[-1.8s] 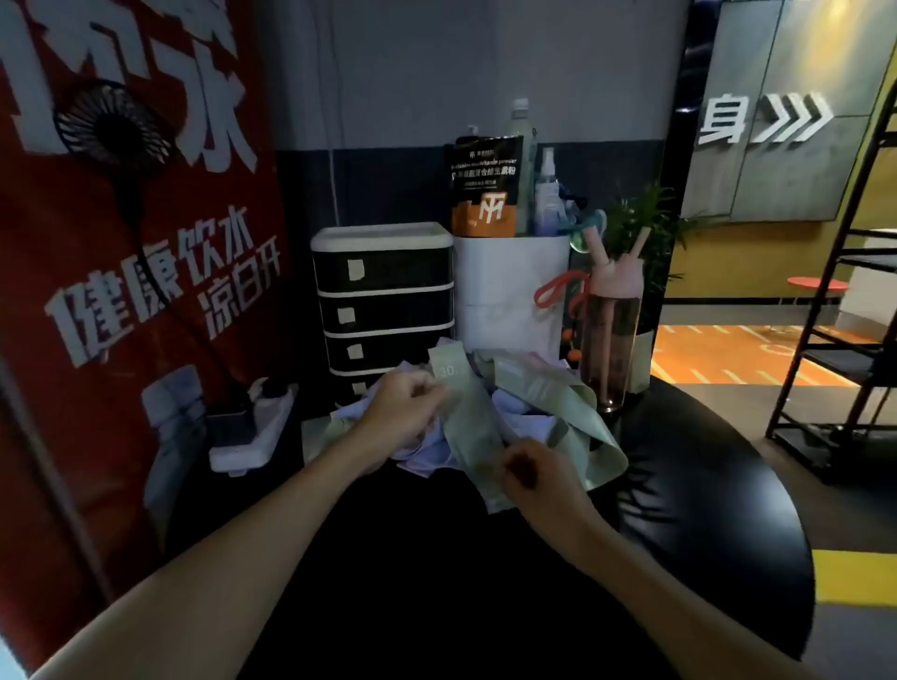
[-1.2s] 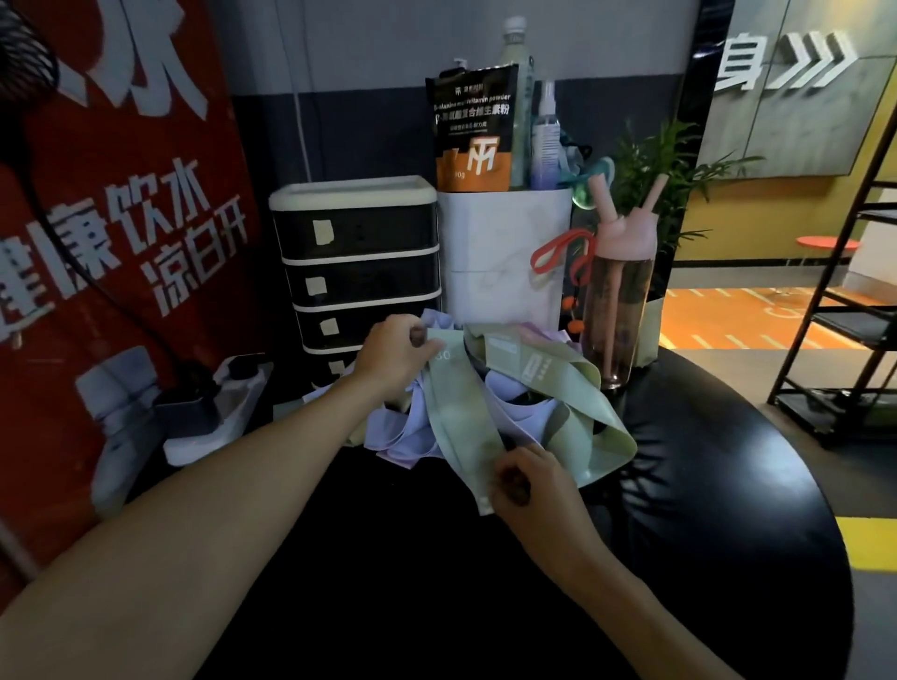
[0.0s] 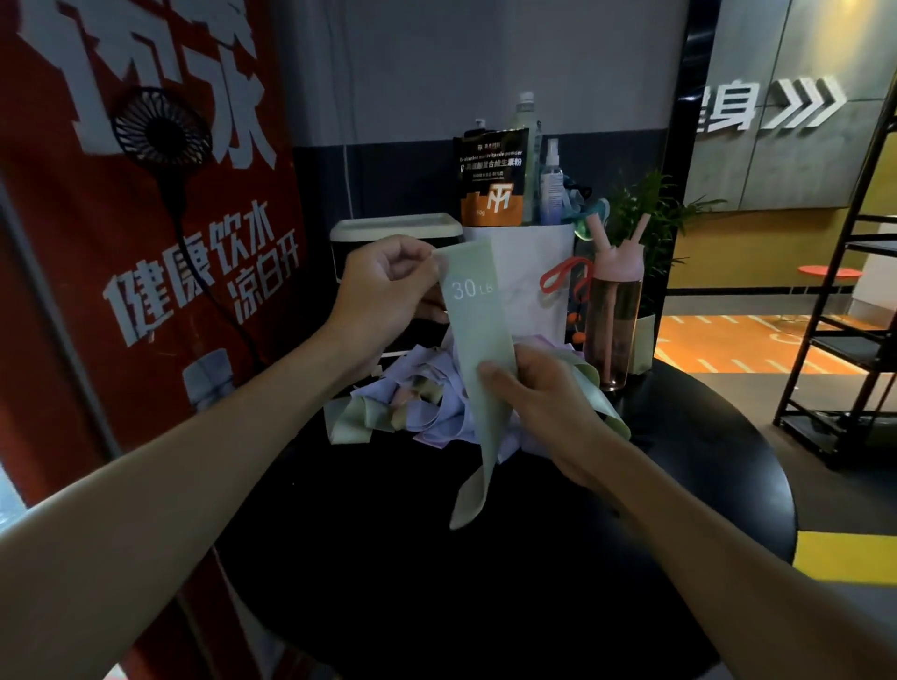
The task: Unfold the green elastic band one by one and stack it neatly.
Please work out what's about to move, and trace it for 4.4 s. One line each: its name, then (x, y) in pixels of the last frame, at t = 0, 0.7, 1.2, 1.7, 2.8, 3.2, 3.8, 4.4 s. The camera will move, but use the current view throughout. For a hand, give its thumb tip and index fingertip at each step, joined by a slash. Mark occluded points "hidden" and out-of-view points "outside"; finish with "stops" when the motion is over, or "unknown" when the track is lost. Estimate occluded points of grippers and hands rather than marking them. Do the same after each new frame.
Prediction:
green elastic band: (485, 367) (492, 457) (475, 521) (481, 531) stops
green elastic band: (353, 418) (353, 418) (353, 418) (353, 418) (378, 418) (361, 424) (406, 449) (448, 394)
left hand: (440, 261)/(442, 268) (370, 391)/(383, 379) (380, 502)/(388, 507) (410, 532)/(417, 510) (362, 433)/(380, 411) (356, 399)/(359, 398) (393, 362)/(402, 361) (379, 286)/(381, 291)
right hand: (482, 364)/(478, 377) (558, 479)/(570, 481) (550, 509)/(566, 498) (550, 520)/(554, 510) (445, 509)/(458, 503) (450, 510)/(459, 505) (419, 394)/(416, 377) (442, 402)/(441, 380)

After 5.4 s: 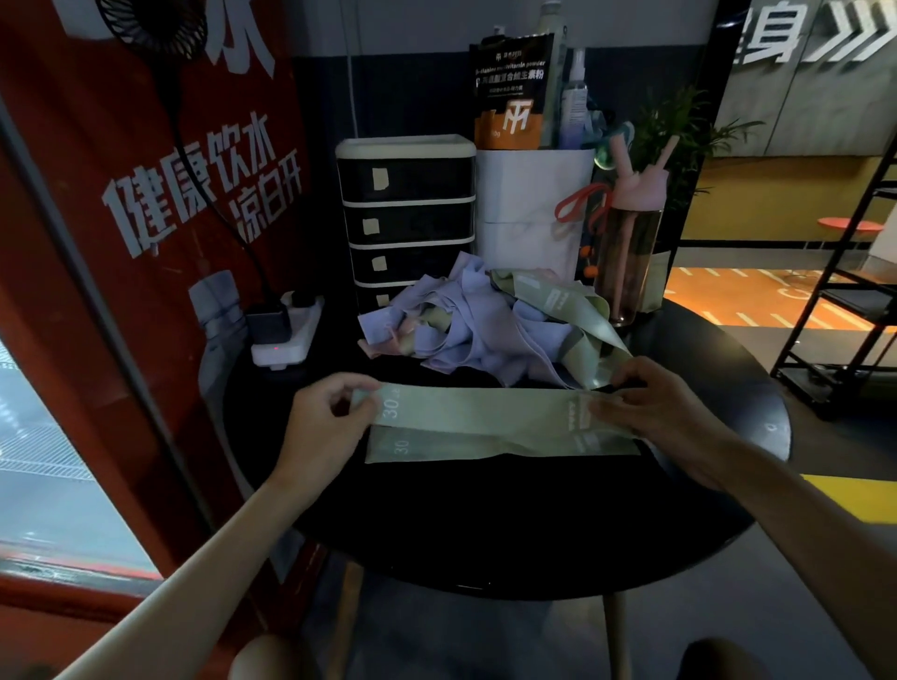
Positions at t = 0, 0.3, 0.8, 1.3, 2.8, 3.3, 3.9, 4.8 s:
green elastic band: (488, 411) (494, 434) (492, 440) stops
green elastic band: (565, 304) (565, 304) (565, 304) (565, 304) (572, 304) (584, 299) (573, 312) (519, 311)
left hand: (373, 398)/(380, 389) (381, 417)/(389, 409) (408, 474)/(406, 436) (397, 456)/(407, 439) (517, 299)/(516, 292) (522, 267)/(520, 274) (504, 284)/(509, 283) (511, 307)/(510, 313)
right hand: (590, 407)/(607, 392) (600, 408)/(602, 412) (585, 453)/(582, 428) (596, 458)/(585, 437) (594, 419)/(596, 406) (592, 416)/(595, 405) (522, 267)/(507, 291) (582, 270)/(569, 274)

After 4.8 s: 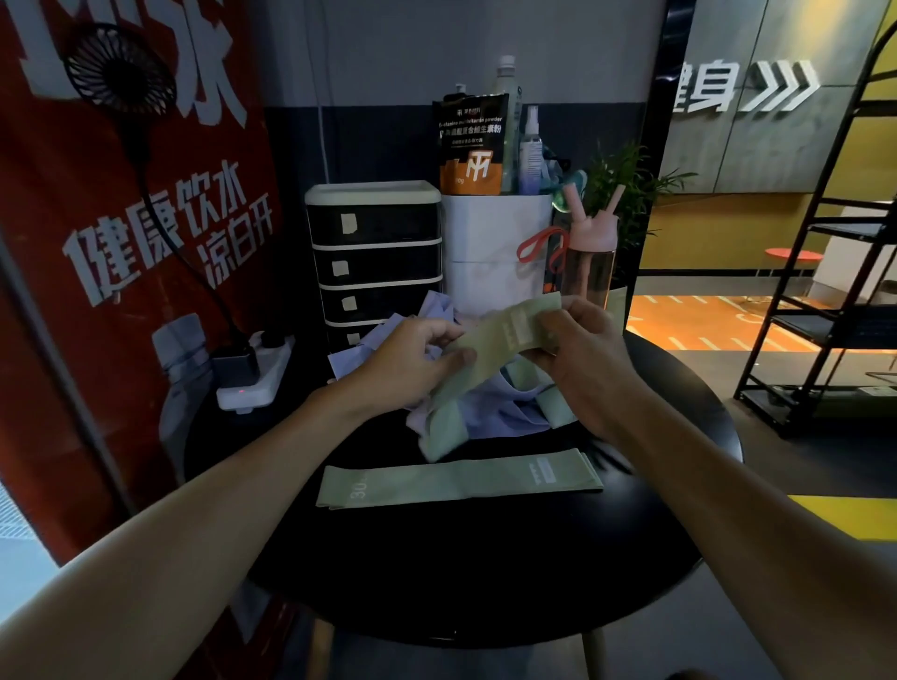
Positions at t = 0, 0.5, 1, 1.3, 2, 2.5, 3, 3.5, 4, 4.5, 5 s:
green elastic band: (479, 353) (475, 376) (467, 418) (463, 460) (461, 478) (456, 479) (462, 478) (463, 478) stops
green elastic band: (555, 405) (555, 405) (555, 405) (555, 405) (555, 405) (555, 405) (555, 405) (555, 405) (555, 405) (580, 380) (592, 366)
left hand: (472, 349)/(472, 354) (427, 378)/(426, 382) (381, 413)/(376, 412) (366, 447)/(363, 446) (363, 515)/(364, 473) (351, 507)/(356, 475) (352, 503)/(352, 470) (355, 510)/(360, 482) (417, 435)/(419, 435) (532, 367)/(522, 353) (540, 337)/(543, 337)
right hand: (537, 313)/(524, 317) (555, 346)/(547, 345) (575, 390)/(570, 390) (571, 434)/(569, 415) (567, 455)/(572, 449) (565, 466)/(573, 438) (578, 456)/(578, 436) (577, 457)/(569, 446) (567, 452)/(568, 442) stops

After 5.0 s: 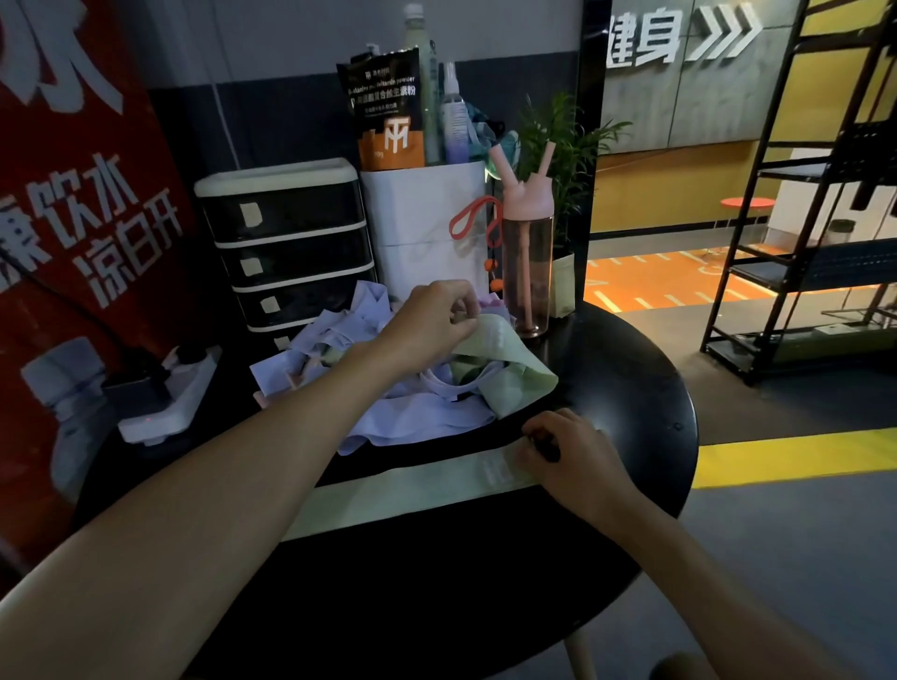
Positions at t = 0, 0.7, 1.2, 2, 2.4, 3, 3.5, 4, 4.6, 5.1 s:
green elastic band: (505, 358) (501, 362) (377, 298) (337, 432) (355, 484) (370, 505) (368, 507) (381, 502) (383, 494) (383, 494)
left hand: (471, 322)/(474, 321) (474, 254)/(473, 196) (401, 291)/(410, 291) (322, 406)/(323, 417) (284, 480)/(274, 468) (290, 490)/(267, 493) (282, 554)/(282, 506) (279, 540)/(278, 510) (421, 462)/(419, 462) (458, 472)/(459, 466)
right hand: (516, 443)/(514, 431) (480, 295)/(491, 314) (414, 165)/(416, 182) (492, 370)/(502, 331) (506, 419)/(498, 413) (509, 441)/(497, 443) (514, 492)/(497, 465) (519, 487)/(506, 459) (513, 486)/(496, 462) (494, 363)/(491, 355)

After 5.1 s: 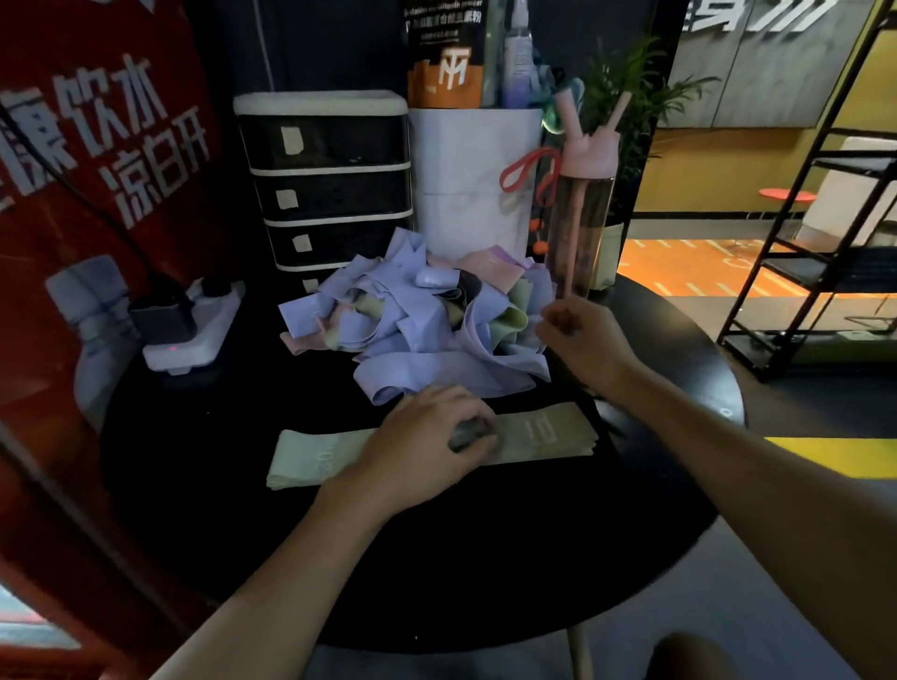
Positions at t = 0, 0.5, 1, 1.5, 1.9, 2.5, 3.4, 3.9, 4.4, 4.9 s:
green elastic band: (514, 311) (512, 310) (507, 275) (499, 227) (477, 261) (438, 324) (428, 322) (420, 275) (415, 366) (430, 427)
left hand: (499, 433)/(499, 428) (498, 433)/(499, 422) (500, 434)/(500, 421) (456, 309)/(458, 314) (419, 232)/(404, 215) (372, 199)/(393, 216) (367, 216)/(333, 161) (428, 313)/(434, 301) (366, 380)/(380, 357) (318, 411)/(306, 406)
right hand: (539, 328)/(538, 319) (520, 289)/(518, 280) (527, 259)/(523, 263) (532, 206)/(526, 202) (508, 221)/(507, 221) (461, 306)/(461, 299) (413, 260)/(425, 271) (455, 151)/(455, 151) (558, 275)/(569, 259) (573, 379)/(575, 363)

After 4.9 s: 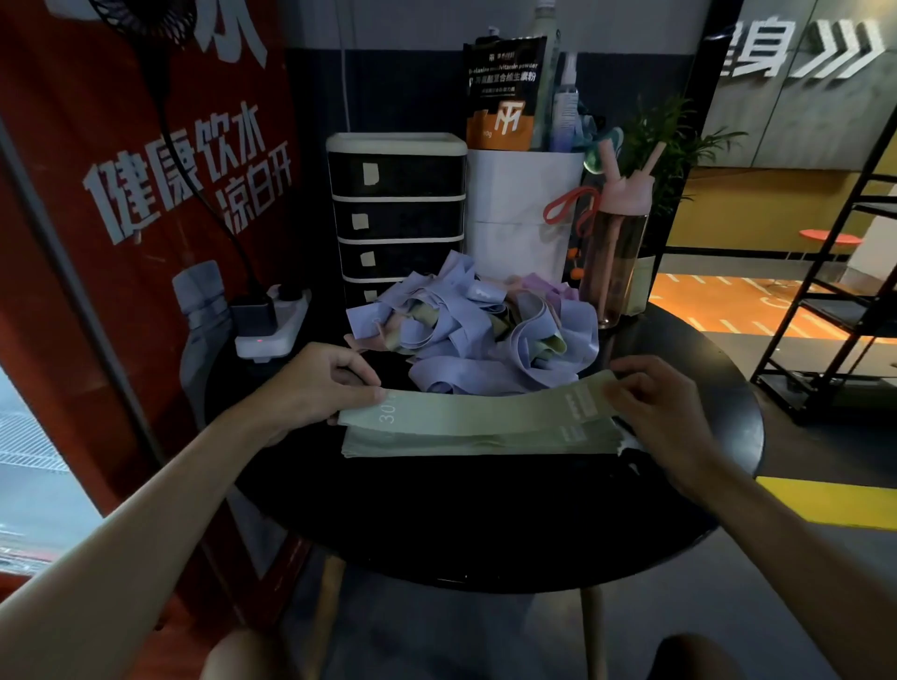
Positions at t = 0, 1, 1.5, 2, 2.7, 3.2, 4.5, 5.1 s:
green elastic band: (481, 414) (496, 432) (501, 433) (492, 437) stops
green elastic band: hidden hidden hidden hidden (496, 328) (493, 295) (576, 238) (568, 289)
purple elastic band: hidden hidden hidden hidden hidden (470, 319) (524, 284) (490, 407)
left hand: (387, 395)/(377, 391) (478, 435)/(475, 397) (487, 447)/(489, 427) (489, 446)/(489, 422) (489, 443)/(488, 419) (488, 443)/(487, 421) (523, 294)/(535, 283) (535, 314)/(538, 300)
right hand: (604, 386)/(606, 372) (581, 452)/(573, 421) (579, 450)/(572, 427) (529, 347)/(521, 345) (500, 331)/(500, 330) (517, 282)/(505, 286) (604, 219)/(601, 209) (599, 257)/(591, 251)

